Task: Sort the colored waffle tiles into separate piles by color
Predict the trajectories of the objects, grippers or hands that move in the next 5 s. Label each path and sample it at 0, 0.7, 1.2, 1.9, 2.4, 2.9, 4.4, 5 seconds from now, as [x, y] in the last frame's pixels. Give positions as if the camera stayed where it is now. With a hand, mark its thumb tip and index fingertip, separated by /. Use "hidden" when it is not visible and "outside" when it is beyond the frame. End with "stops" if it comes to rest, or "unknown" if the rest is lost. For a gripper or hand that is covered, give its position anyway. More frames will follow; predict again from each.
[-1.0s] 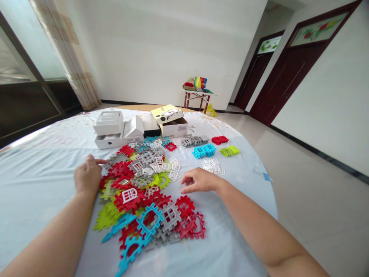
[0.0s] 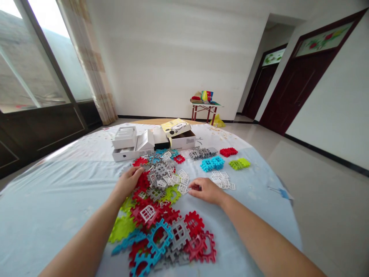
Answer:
red waffle tile: [142, 183] [168, 179] stops
left hand: [143, 169]/[145, 171] [155, 158]/[160, 160] [156, 191]/[157, 187] [154, 171]/[155, 168] [167, 169]/[168, 163] [182, 171]/[182, 170] [204, 159]/[201, 161] [190, 172]/[183, 171]
right hand: [190, 193]/[189, 190] [195, 182]/[195, 182] [178, 190]/[179, 174] [184, 176]/[181, 172] [224, 171]/[220, 169] [233, 171]/[229, 169] [236, 166]/[232, 164] [234, 166]/[230, 165]

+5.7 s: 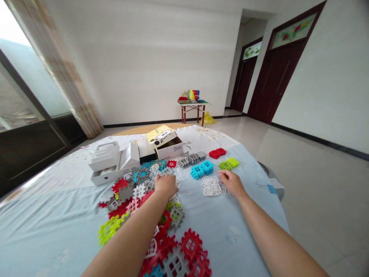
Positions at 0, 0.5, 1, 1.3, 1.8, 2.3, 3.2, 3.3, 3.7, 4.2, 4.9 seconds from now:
white window piece: hidden [178, 181] [177, 183] [194, 180] [208, 184] hidden hidden hidden hidden hidden hidden
white window piece: hidden hidden hidden hidden [177, 185] [176, 183] [185, 180] [193, 175] [208, 182] hidden hidden
left hand: [177, 189]/[175, 182] [178, 188]/[177, 184] [183, 184]/[177, 180] [199, 182]/[194, 176] [179, 180]/[177, 175] [175, 183]/[175, 179] [191, 176]/[187, 181] [199, 172]/[195, 177] [178, 177]/[174, 174] [164, 187]/[163, 183] unknown

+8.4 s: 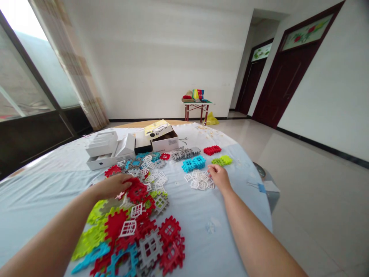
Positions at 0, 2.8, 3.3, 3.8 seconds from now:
right hand: [210, 168]/[208, 167] [204, 153]/[204, 147] [204, 151]/[204, 145] [170, 169]/[166, 166]

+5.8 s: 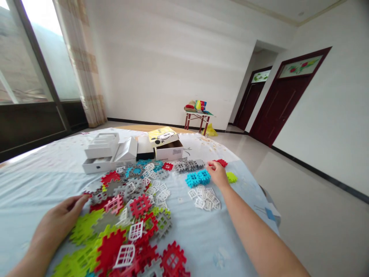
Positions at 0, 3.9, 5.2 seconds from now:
right hand: [207, 166]/[206, 163] [179, 195]/[175, 192] [211, 187]/[206, 179]

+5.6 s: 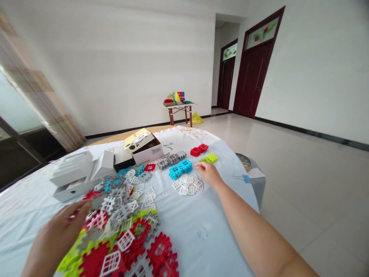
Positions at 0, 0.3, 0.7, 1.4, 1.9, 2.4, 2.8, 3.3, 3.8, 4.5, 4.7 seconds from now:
white window piece: hidden [150, 194] [150, 194] [152, 196] [175, 182] [180, 195] stops
white window piece: hidden hidden hidden hidden hidden [149, 204] [150, 199] [169, 188] [179, 184] stops
left hand: [95, 203]/[96, 201] [144, 184]/[145, 184] [149, 191]/[151, 188] [152, 192]/[147, 191] [175, 177]/[172, 180] [149, 200]/[149, 196] [149, 204]/[151, 198] [170, 188]/[168, 188] [143, 188]/[141, 186] [91, 226]/[90, 233] [96, 243]/[95, 248]

